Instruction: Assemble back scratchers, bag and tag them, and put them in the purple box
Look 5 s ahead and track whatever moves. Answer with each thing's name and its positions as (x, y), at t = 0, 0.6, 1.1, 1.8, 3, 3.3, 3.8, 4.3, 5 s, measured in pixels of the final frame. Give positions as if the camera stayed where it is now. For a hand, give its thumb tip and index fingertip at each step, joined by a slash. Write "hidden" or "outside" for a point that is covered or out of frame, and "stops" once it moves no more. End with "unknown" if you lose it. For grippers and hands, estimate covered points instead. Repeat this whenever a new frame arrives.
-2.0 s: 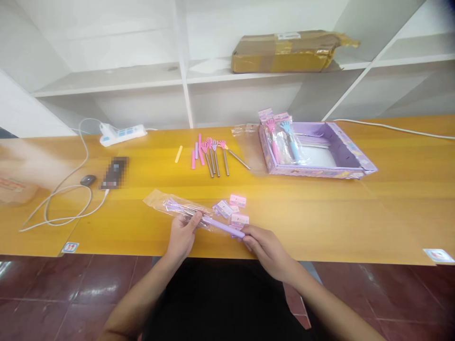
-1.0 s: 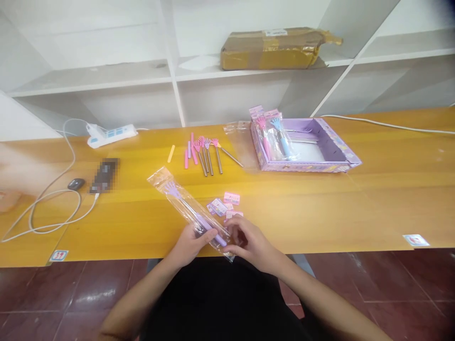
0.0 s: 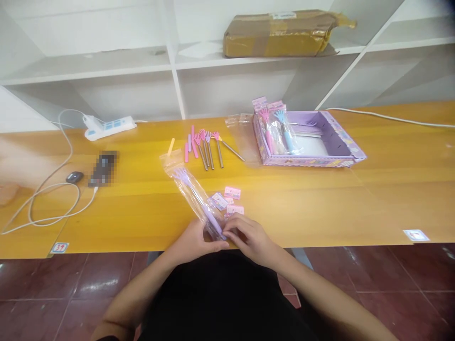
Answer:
purple back scratcher: (199, 205) (202, 208) (204, 204) (221, 239) (207, 246) (208, 247) (209, 245) (210, 246) (213, 237)
clear plastic bag: (195, 199) (198, 202) (199, 198) (222, 236) (207, 240) (207, 243) (208, 242) (210, 242) (213, 233)
pink paper tag: (235, 209) (235, 209) (235, 209) (235, 209) (236, 207) (235, 203) (207, 182) (207, 174) (207, 177)
left hand: (230, 243)/(226, 230) (228, 243)/(228, 237) (225, 234)/(224, 227) (221, 264)/(215, 263) (193, 191)/(188, 186) (195, 191)/(195, 199) (199, 195)/(201, 184) (205, 199)/(204, 178) (204, 205)/(204, 179)
right hand: (226, 234)/(226, 236) (226, 237)/(228, 227) (230, 228)/(226, 219) (219, 257)/(222, 249) (240, 211)/(243, 206) (244, 208)/(248, 212) (214, 188)/(212, 178) (213, 177)/(215, 171) (213, 177)/(213, 174)

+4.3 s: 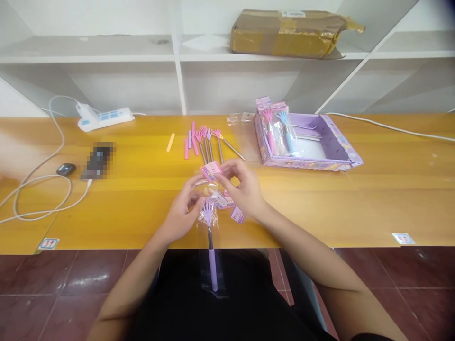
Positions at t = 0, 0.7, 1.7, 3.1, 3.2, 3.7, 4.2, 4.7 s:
purple back scratcher: (211, 245) (214, 236) (216, 236) (216, 237) (216, 237) (216, 238) (215, 242) (219, 241)
clear plastic bag: (211, 242) (213, 233) (215, 232) (216, 233) (216, 234) (216, 235) stops
pink paper tag: (210, 171) (209, 175) (211, 176) (206, 188) (206, 186) (206, 186) (205, 190) (203, 194)
left hand: (206, 197)/(206, 176) (206, 204)/(207, 177) (206, 206)/(204, 170) (210, 211)/(208, 171) (212, 210)/(205, 170) (206, 197)/(209, 186) (202, 194)/(205, 195) (202, 194)/(204, 197)
right hand: (216, 175)/(219, 169) (216, 176)/(216, 172) (223, 171)/(209, 169) (216, 188)/(201, 183) (220, 181)/(205, 178) (217, 194)/(207, 198) (203, 195)/(208, 185) (221, 227)/(223, 222)

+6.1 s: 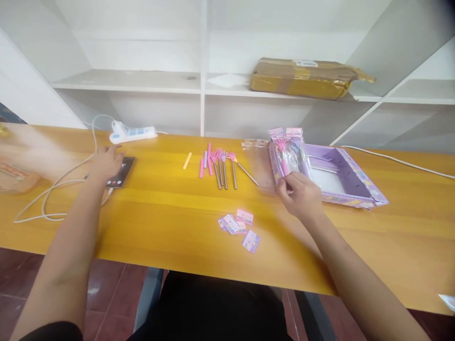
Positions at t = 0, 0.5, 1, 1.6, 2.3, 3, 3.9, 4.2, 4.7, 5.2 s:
left hand: (124, 154)/(126, 149) (119, 163)/(122, 167) (118, 167)/(120, 169) (118, 167)/(119, 169) (123, 167)/(117, 163) (124, 166)/(117, 161) (123, 154)/(129, 153) (177, 177)/(182, 179) (200, 193)/(200, 196) (196, 188)/(193, 189)
right hand: (283, 181)/(283, 190) (280, 189)/(280, 197) (283, 189)/(279, 195) (281, 190)/(278, 196) (280, 191)/(277, 197) (280, 192)/(277, 197) (304, 188)/(281, 201) (296, 188)/(278, 202) (268, 192)/(262, 198) (260, 187)/(251, 186)

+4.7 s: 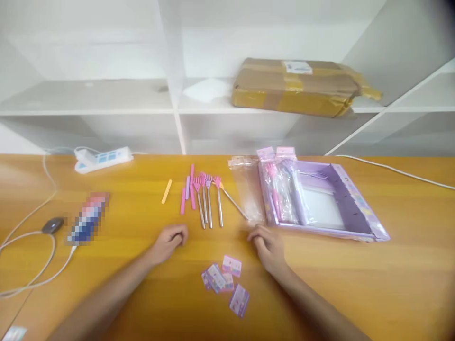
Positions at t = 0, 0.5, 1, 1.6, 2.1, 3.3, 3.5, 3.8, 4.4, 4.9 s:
yellow handle sleeve: (166, 191) (166, 191) (166, 191) (165, 191) (177, 196) stops
metal scratcher rod with pink claw: (219, 202) (219, 202) (219, 202) (219, 202) (219, 202) (222, 198) (235, 188) (238, 184) (218, 206) (218, 206)
left hand: (181, 240)/(181, 247) (177, 234)/(173, 236) (180, 235)/(176, 239) (168, 198)/(161, 191) (177, 203)/(176, 197) (172, 200)/(172, 199) stops
right hand: (258, 238)/(251, 246) (248, 230)/(238, 230) (246, 238)/(241, 244) (242, 241)/(240, 250) (240, 238)/(236, 247) (219, 200)/(227, 210) (231, 188)/(230, 201) (231, 182)/(231, 192) (217, 201)/(222, 203) (228, 194)/(232, 198)

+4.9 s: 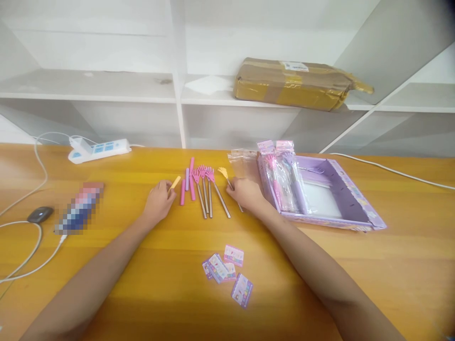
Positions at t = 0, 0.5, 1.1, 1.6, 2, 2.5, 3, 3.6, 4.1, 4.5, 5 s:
yellow handle sleeve: (173, 186) (186, 190) (187, 193) (186, 194) (183, 193) (180, 195) (180, 194) (177, 194) (180, 201) (185, 208) (186, 204)
metal scratcher rod with yellow claw: (232, 190) (237, 182) (230, 183) (228, 183) (224, 184) (222, 186) (222, 186) (213, 190) (210, 197) (202, 206) (203, 202)
left hand: (172, 189)/(172, 187) (183, 194)/(186, 196) (184, 197)/(187, 197) (184, 197)/(187, 197) (184, 196)/(184, 197) (184, 198)/(182, 196) (183, 197)/(180, 196) (170, 194)/(173, 188) (170, 200)/(173, 198) (175, 206)/(179, 207) (176, 205)/(180, 204)
right hand: (229, 185)/(233, 188) (243, 169)/(237, 184) (233, 172)/(226, 184) (230, 176)/(224, 184) (227, 178)/(222, 187) (225, 182)/(216, 189) (246, 171)/(240, 175) (234, 177)/(231, 187) (229, 184)/(226, 194) (220, 194)/(217, 206) (219, 191)/(216, 201)

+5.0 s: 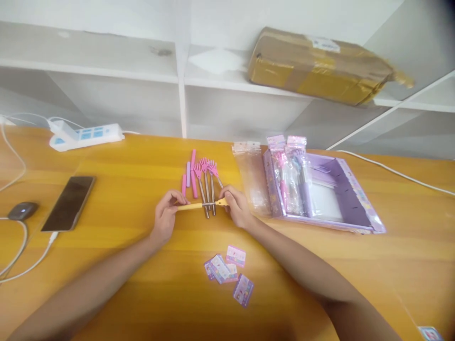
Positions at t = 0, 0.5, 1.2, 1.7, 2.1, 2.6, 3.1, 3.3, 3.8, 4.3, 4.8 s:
yellow handle sleeve: (189, 207) (185, 195) (178, 183) (183, 196) (179, 194) (140, 169) (98, 160) (114, 153) (132, 152) (121, 153) (201, 184)
metal scratcher rod with yellow claw: (208, 204) (210, 192) (203, 186) (203, 194) (204, 196) (218, 170) (246, 163) (254, 158) (258, 153) (247, 155) (225, 183)
left hand: (178, 205)/(181, 203) (169, 193)/(172, 195) (155, 175)/(161, 176) (185, 195)/(183, 195) (199, 195)/(196, 197) (156, 170)/(160, 177) (112, 160)/(109, 166) (117, 154)/(116, 161) (131, 151)/(122, 161) (114, 153)/(110, 163) (192, 184)/(191, 195)
right hand: (225, 191)/(221, 201) (221, 184)/(222, 192) (222, 182)/(218, 183) (217, 192)/(214, 190) (213, 198)/(215, 198) (270, 173)/(263, 178) (349, 150)/(350, 171) (353, 154)/(357, 166) (348, 148)/(358, 155) (343, 147)/(354, 165) (249, 179)/(242, 182)

